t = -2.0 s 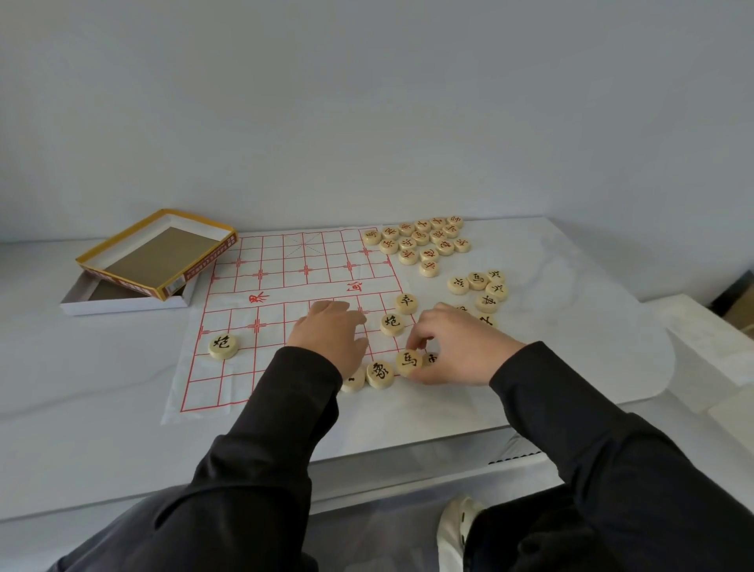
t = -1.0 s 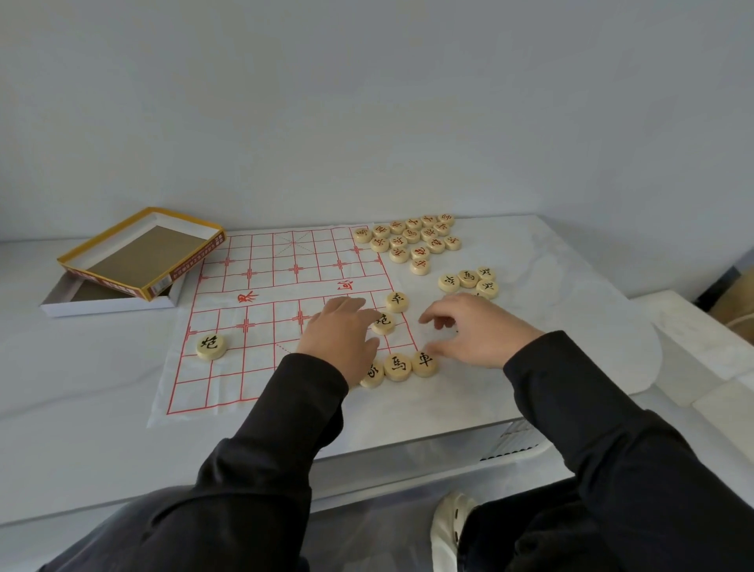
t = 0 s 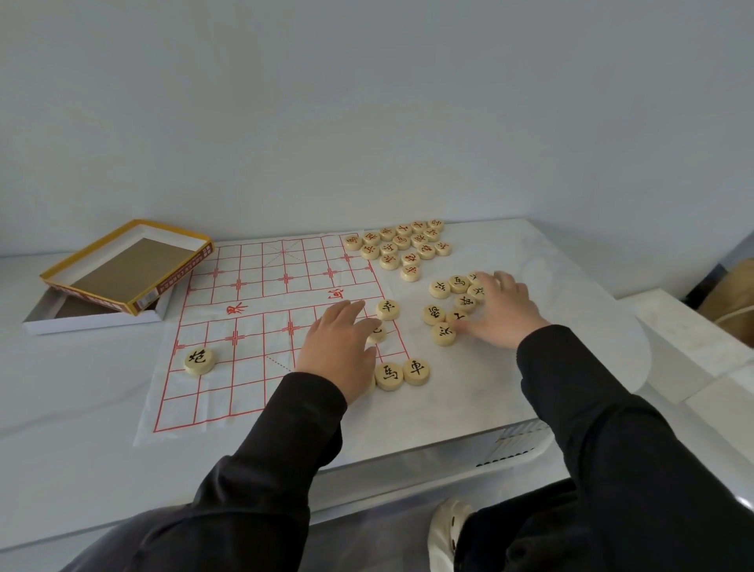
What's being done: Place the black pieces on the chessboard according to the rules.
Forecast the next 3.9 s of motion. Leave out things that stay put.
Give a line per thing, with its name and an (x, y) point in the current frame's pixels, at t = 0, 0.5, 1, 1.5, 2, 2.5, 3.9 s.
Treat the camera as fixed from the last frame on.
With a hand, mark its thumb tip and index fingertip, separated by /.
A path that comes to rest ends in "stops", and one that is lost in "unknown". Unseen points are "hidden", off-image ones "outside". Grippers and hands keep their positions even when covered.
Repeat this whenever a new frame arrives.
black horse (馬) piece: (458, 283) (458, 283) (453, 282) (445, 280) (365, 272) (243, 318) (191, 414)
left hand: (377, 337)/(381, 306) (369, 335)/(374, 302) (360, 325)/(364, 296) (329, 326)/(334, 299) (251, 346)/(261, 317) (185, 354)/(188, 324) (219, 366)/(209, 314)
right hand: (447, 320)/(475, 273) (470, 268)/(465, 263) (447, 283)/(449, 270) (446, 281)/(452, 272) (366, 279)/(370, 258) (244, 326)/(246, 307) (243, 339)/(247, 321)

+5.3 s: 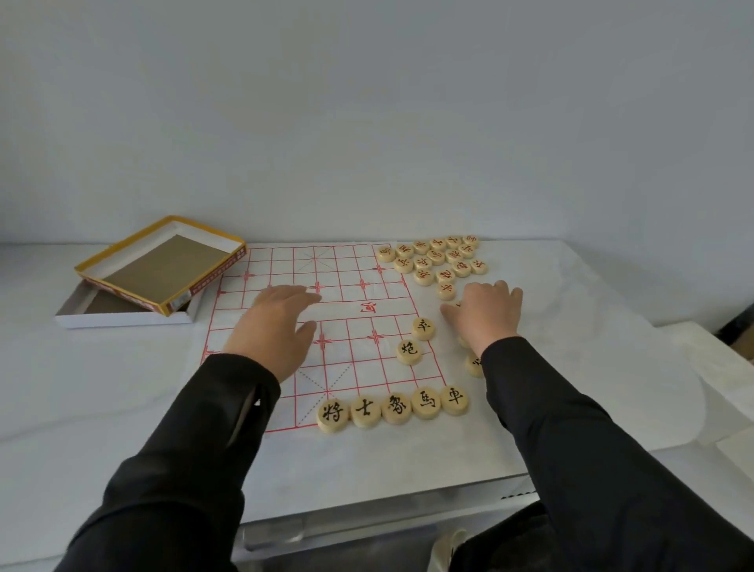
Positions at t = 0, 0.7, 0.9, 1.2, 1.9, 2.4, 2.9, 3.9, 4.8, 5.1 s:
black soldier (卒) piece: (457, 307) (371, 324) (372, 329) stops
black soldier (卒) piece: (503, 306) (503, 306) (503, 306) (503, 306) (503, 306) (503, 306) (503, 306) (373, 285) (318, 335) (314, 338)
left hand: (314, 315)/(320, 283) (303, 326)/(308, 298) (306, 328)/(311, 301) (311, 334)/(318, 308) (346, 335)/(345, 291) (369, 347)/(365, 298) (368, 347)/(369, 298) (287, 342)/(274, 290) (290, 343)/(271, 298) (302, 333)/(292, 294)
right hand: (445, 295)/(468, 303) (371, 326)/(354, 309) (376, 331)/(353, 315) (373, 335)/(355, 314) (379, 317)/(378, 300) (505, 294)/(495, 282) (526, 283)/(513, 301) (363, 289)/(365, 268) (301, 337)/(317, 322) (308, 322)/(323, 304)

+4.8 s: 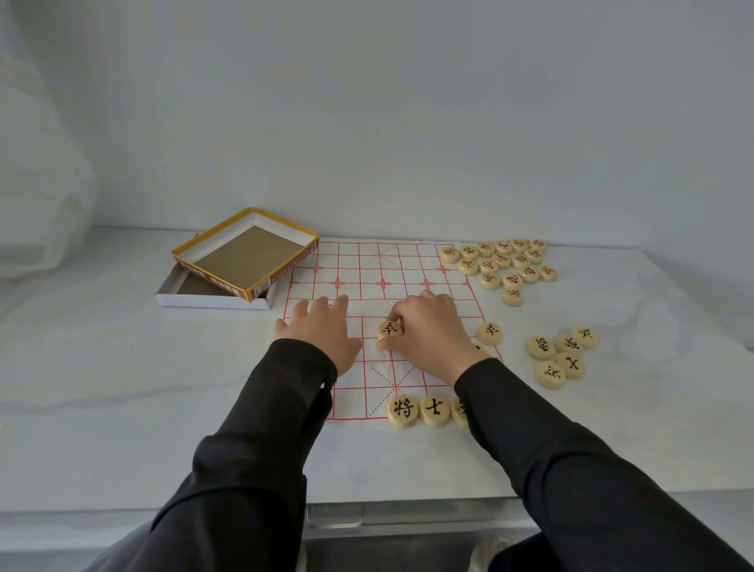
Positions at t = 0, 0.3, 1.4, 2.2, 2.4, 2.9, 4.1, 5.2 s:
black soldier (卒) piece: (583, 336) (583, 336) (585, 335) (388, 308) (351, 331) (339, 332) stops
left hand: (363, 336)/(345, 291) (376, 328)/(365, 289) (462, 346)/(453, 312) (326, 298)/(325, 282) (307, 301)/(307, 287) (303, 304)/(303, 291) (351, 333)/(350, 308) (447, 336)/(440, 305)
right hand: (373, 331)/(387, 318) (384, 318)/(395, 301) (602, 346)/(575, 317) (388, 311)/(376, 291) (350, 338)/(335, 318) (342, 321)/(330, 295) (384, 312)/(377, 291) (454, 322)/(445, 304)

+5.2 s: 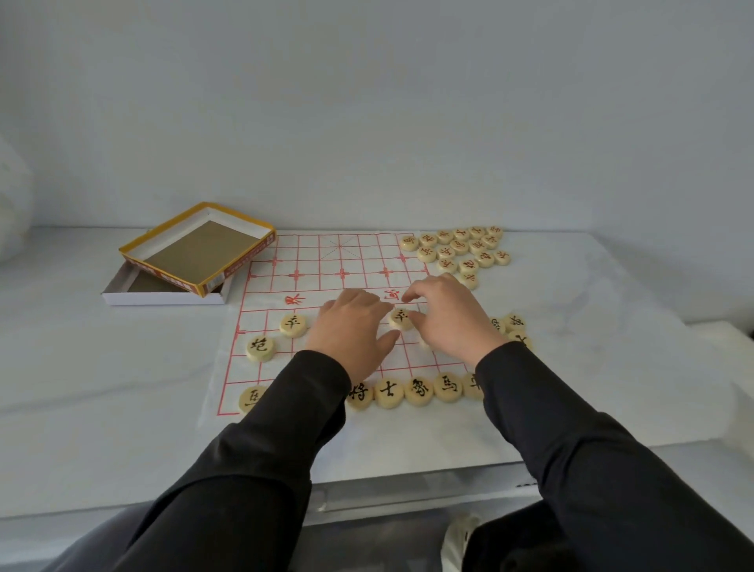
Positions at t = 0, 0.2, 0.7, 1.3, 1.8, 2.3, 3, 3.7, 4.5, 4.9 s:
black soldier (卒) piece: hidden hidden (500, 352) (482, 326) (476, 310) (378, 292) (259, 295) (245, 327) (240, 328) (238, 329)
left hand: (400, 321)/(394, 291) (408, 337)/(402, 301) (411, 340)/(413, 305) (402, 333)/(407, 301) (385, 322)/(387, 291) (312, 306)/(310, 286) (224, 331)/(224, 318) (199, 337)/(202, 323) (243, 327)/(245, 310) (322, 314)/(328, 279)
right hand: (408, 306)/(400, 290) (442, 306)/(433, 294) (490, 356)/(503, 302) (482, 335)/(463, 310) (469, 316)/(467, 294) (366, 307)/(372, 299) (255, 288)/(261, 287) (243, 318)/(258, 310) (296, 290)/(295, 305) (363, 295)/(355, 297)

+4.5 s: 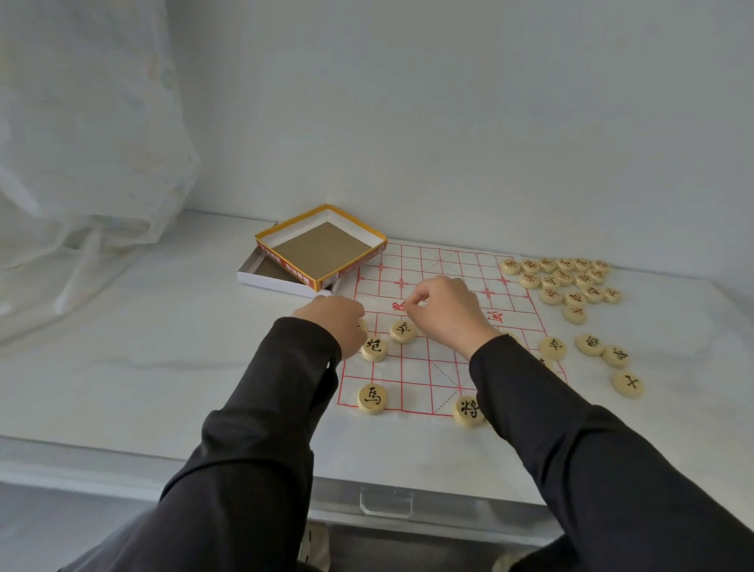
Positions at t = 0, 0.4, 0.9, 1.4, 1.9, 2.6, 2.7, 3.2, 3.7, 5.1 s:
black elephant (象) piece: (590, 344) (590, 344) (588, 344) (585, 343) (582, 333) (577, 317) (551, 319) (449, 329) (464, 337) (429, 383)
left hand: (364, 325)/(362, 310) (439, 325)/(444, 292) (495, 342)/(507, 303) (487, 338)/(498, 304) (471, 324)/(478, 295) (445, 323)/(451, 298) (442, 322)/(448, 296) (372, 311)/(379, 286) (386, 312)/(403, 298) (379, 308)/(392, 300)
right hand: (415, 299)/(409, 313) (482, 314)/(471, 314) (587, 330)/(577, 323) (578, 352)/(598, 326) (586, 336)/(587, 326) (565, 323)/(558, 300) (534, 325)/(535, 308) (450, 321)/(434, 326) (457, 336)/(455, 332) (427, 383)/(426, 371)

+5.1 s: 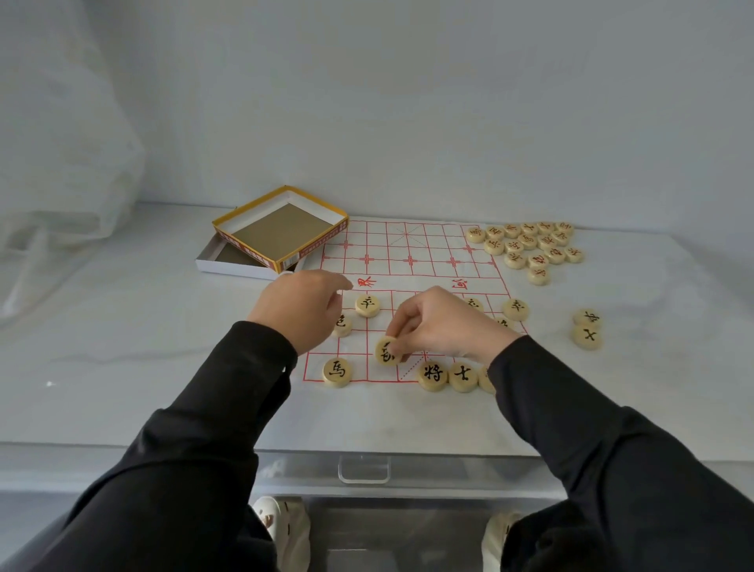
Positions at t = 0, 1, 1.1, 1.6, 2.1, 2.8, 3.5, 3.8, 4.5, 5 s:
black elephant (象) piece: (388, 351) (370, 374) stops
black chariot (車) piece: (587, 318) (587, 318) (587, 318) (587, 318) (573, 312) (557, 304) (434, 309) (421, 317) (332, 296) (298, 366)
black advisor (士) piece: (587, 336) (587, 336) (587, 336) (587, 336) hidden hidden (460, 320) (446, 324) (393, 310) (384, 325)
left hand: (335, 283)/(351, 275) (337, 285)/(352, 275) (338, 285)/(353, 275) (375, 290)/(389, 281) (440, 301)/(455, 290) (399, 290)/(415, 282) (423, 290)/(417, 310) (413, 306)/(411, 317) (332, 300)/(341, 288) (298, 356)/(300, 353)
right hand: (386, 352)/(385, 341) (362, 363)/(373, 360) (361, 362)/(370, 361) (414, 326)/(408, 332) (556, 306)/(591, 297) (558, 301)/(569, 305) (422, 315)/(423, 295) (407, 320)/(408, 300) (369, 320)/(370, 299) (370, 338)/(362, 311)

